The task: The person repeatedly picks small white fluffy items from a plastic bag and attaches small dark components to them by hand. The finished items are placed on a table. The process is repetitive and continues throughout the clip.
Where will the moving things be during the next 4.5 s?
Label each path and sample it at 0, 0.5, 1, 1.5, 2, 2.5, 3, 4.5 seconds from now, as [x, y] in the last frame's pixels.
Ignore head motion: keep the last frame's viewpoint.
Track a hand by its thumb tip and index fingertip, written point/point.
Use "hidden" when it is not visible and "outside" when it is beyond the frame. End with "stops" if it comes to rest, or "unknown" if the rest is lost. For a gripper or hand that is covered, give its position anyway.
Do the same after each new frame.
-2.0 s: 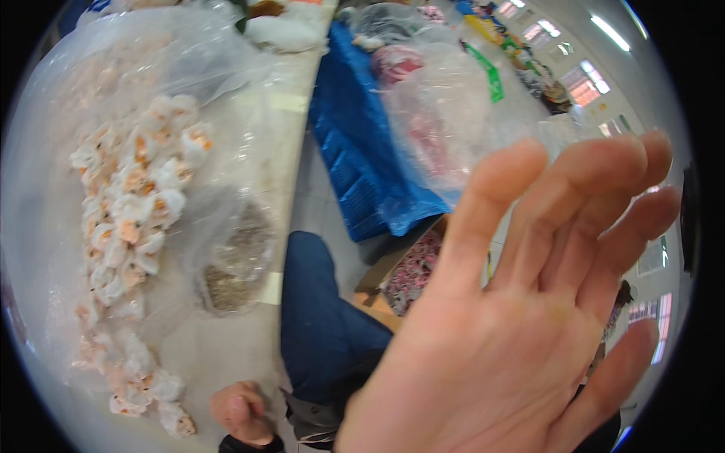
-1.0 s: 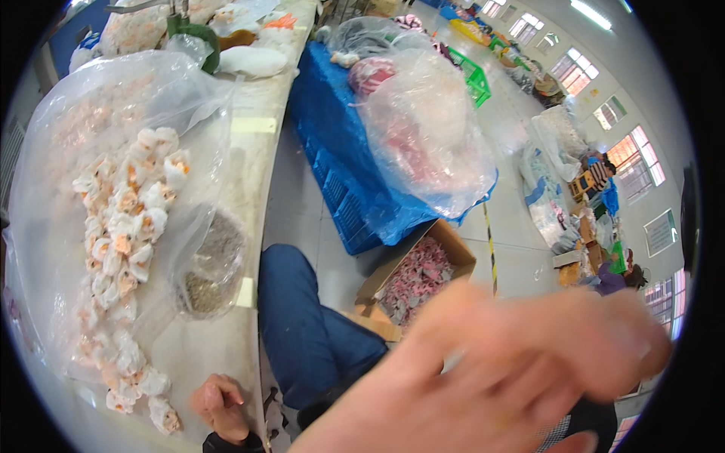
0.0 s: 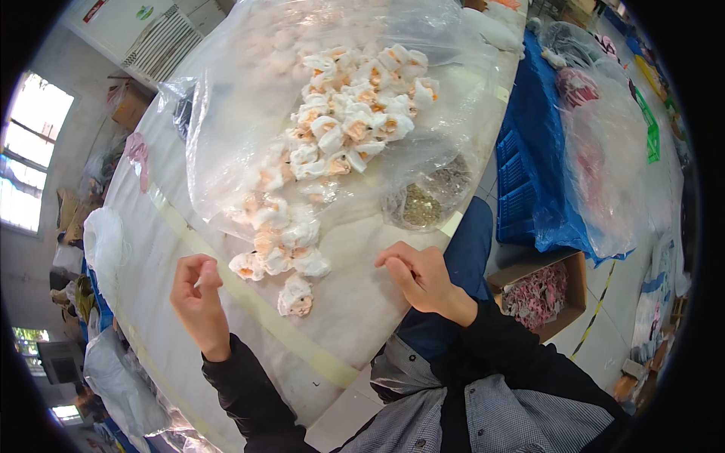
small white and peach plush piece: [247, 266] [244, 265] [386, 256] [403, 281] [408, 292] [388, 276] [389, 273] [396, 280]
left hand: [210, 264]/[211, 261] [232, 266]/[226, 261] [392, 255]/[375, 217] [402, 280]/[404, 258] [413, 283]/[412, 278] [388, 267]/[389, 261] [390, 263]/[389, 259] [400, 275]/[403, 265]
right hand: [387, 264]/[381, 264] [378, 283]/[382, 281] [410, 269]/[411, 253] [414, 273]/[418, 267] [415, 274]/[418, 271] [412, 210]/[415, 203] [421, 204]/[423, 198] [410, 269]/[417, 264]

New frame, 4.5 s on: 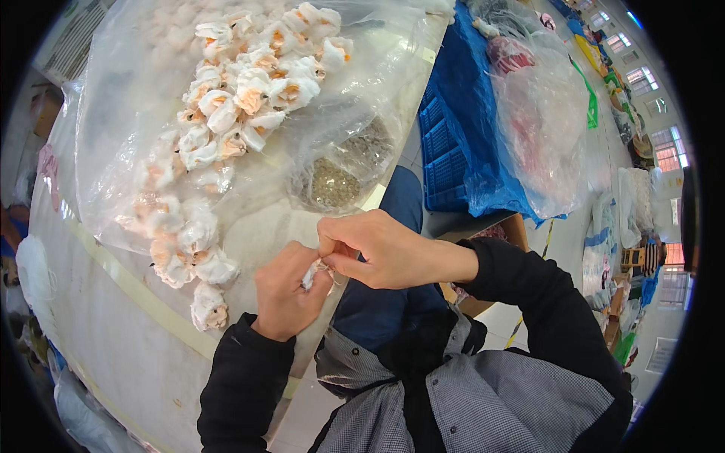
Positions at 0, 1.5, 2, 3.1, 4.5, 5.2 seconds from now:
small white and peach plush piece: [316, 274] [304, 262] [321, 259] [323, 274] [305, 287] [285, 269]
left hand: [321, 267]/[322, 256] [301, 248]/[299, 244] [312, 253]/[315, 218] [317, 267]/[314, 260] [307, 267]/[305, 268] [284, 251]/[286, 265]
right hand: [331, 259]/[338, 253] [321, 266]/[323, 254] [335, 253]/[338, 250] [334, 262]/[331, 260] [313, 259]/[319, 261] [310, 201]/[313, 194]

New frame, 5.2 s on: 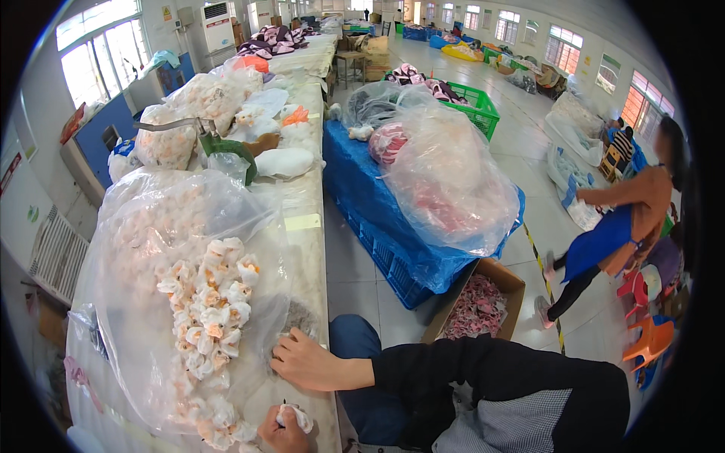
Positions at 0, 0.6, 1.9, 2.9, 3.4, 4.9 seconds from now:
small white and peach plush piece: [296, 418] [303, 415] [304, 413] [310, 416] [317, 415] [189, 446]
left hand: [287, 408]/[296, 416] [294, 406]/[297, 410] [297, 405]/[300, 405] [305, 409]/[307, 408] [317, 408]/[316, 403] [193, 438]/[190, 430]
right hand: [287, 370]/[287, 365] [301, 364]/[283, 354] [291, 364]/[288, 359] [307, 401]/[304, 396] [317, 401]/[317, 397] [293, 414]/[308, 412]

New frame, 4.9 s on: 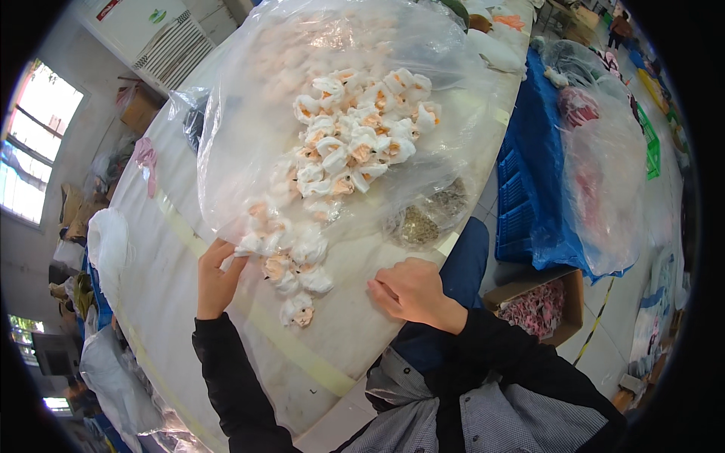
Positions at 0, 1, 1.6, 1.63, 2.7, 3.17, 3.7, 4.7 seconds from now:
small white and peach plush piece: [252, 243] [374, 267] [410, 264] [410, 264] [403, 293] [389, 280] [388, 281] [393, 284]
left hand: [242, 256]/[245, 245] [358, 288]/[357, 269] [403, 276]/[399, 247] [402, 277]/[398, 249] [408, 292]/[407, 287] [388, 271]/[388, 275] [390, 281]/[393, 273] [391, 286]/[397, 279]
right hand: [372, 285]/[388, 292] [396, 266]/[383, 252] [419, 268]/[415, 250] [419, 268]/[414, 250] [414, 278]/[422, 275] [419, 233]/[422, 229] [404, 266]/[406, 272] [406, 273]/[407, 279]

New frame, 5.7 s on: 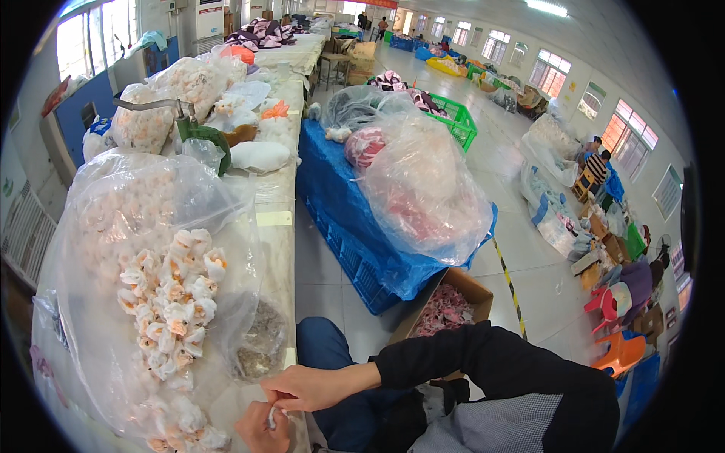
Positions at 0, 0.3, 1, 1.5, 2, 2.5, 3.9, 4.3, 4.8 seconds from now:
small white and peach plush piece: [274, 416] [269, 414] [258, 387] [270, 404] [275, 408] [267, 406] stops
left hand: [282, 408]/[278, 407] [279, 406]/[275, 403] [267, 404]/[253, 400] [279, 406]/[267, 391] [281, 404]/[277, 396] [266, 404]/[264, 399] [261, 408]/[263, 405] stops
right hand: [283, 411]/[282, 401] [283, 409]/[282, 400] [277, 397]/[272, 386] [279, 399]/[276, 392] [282, 400]/[282, 394] [265, 357]/[263, 352] [253, 367]/[251, 360] [255, 362]/[253, 359] [250, 363]/[250, 354]

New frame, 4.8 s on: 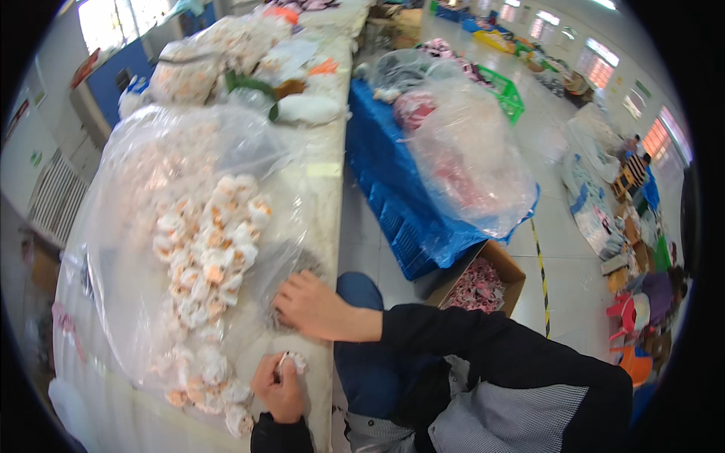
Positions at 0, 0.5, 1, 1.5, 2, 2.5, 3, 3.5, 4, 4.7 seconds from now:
small white and peach plush piece: [291, 364] [293, 361] [295, 363] [280, 366] [280, 364] [296, 363] [282, 364] [275, 363] [275, 363] [265, 365]
tiny translucent washer: hidden [288, 313] [296, 350] [303, 357] [303, 357] [303, 357] [303, 357] hidden hidden hidden
left hand: [289, 360]/[289, 358] [291, 359]/[291, 355] [297, 359]/[295, 351] [276, 362]/[280, 359] [277, 361]/[280, 356] [296, 360]/[294, 356] [276, 359]/[281, 355] [270, 359]/[274, 354] [271, 360]/[274, 355] [262, 362]/[267, 361]
right hand: [284, 316]/[285, 305] [294, 319]/[290, 315] [299, 349]/[294, 350] [317, 345]/[310, 335] [310, 339]/[308, 332] [310, 351]/[305, 347] [329, 342]/[323, 335] [327, 364]/[310, 358] [317, 378]/[308, 370] [307, 386]/[304, 378]

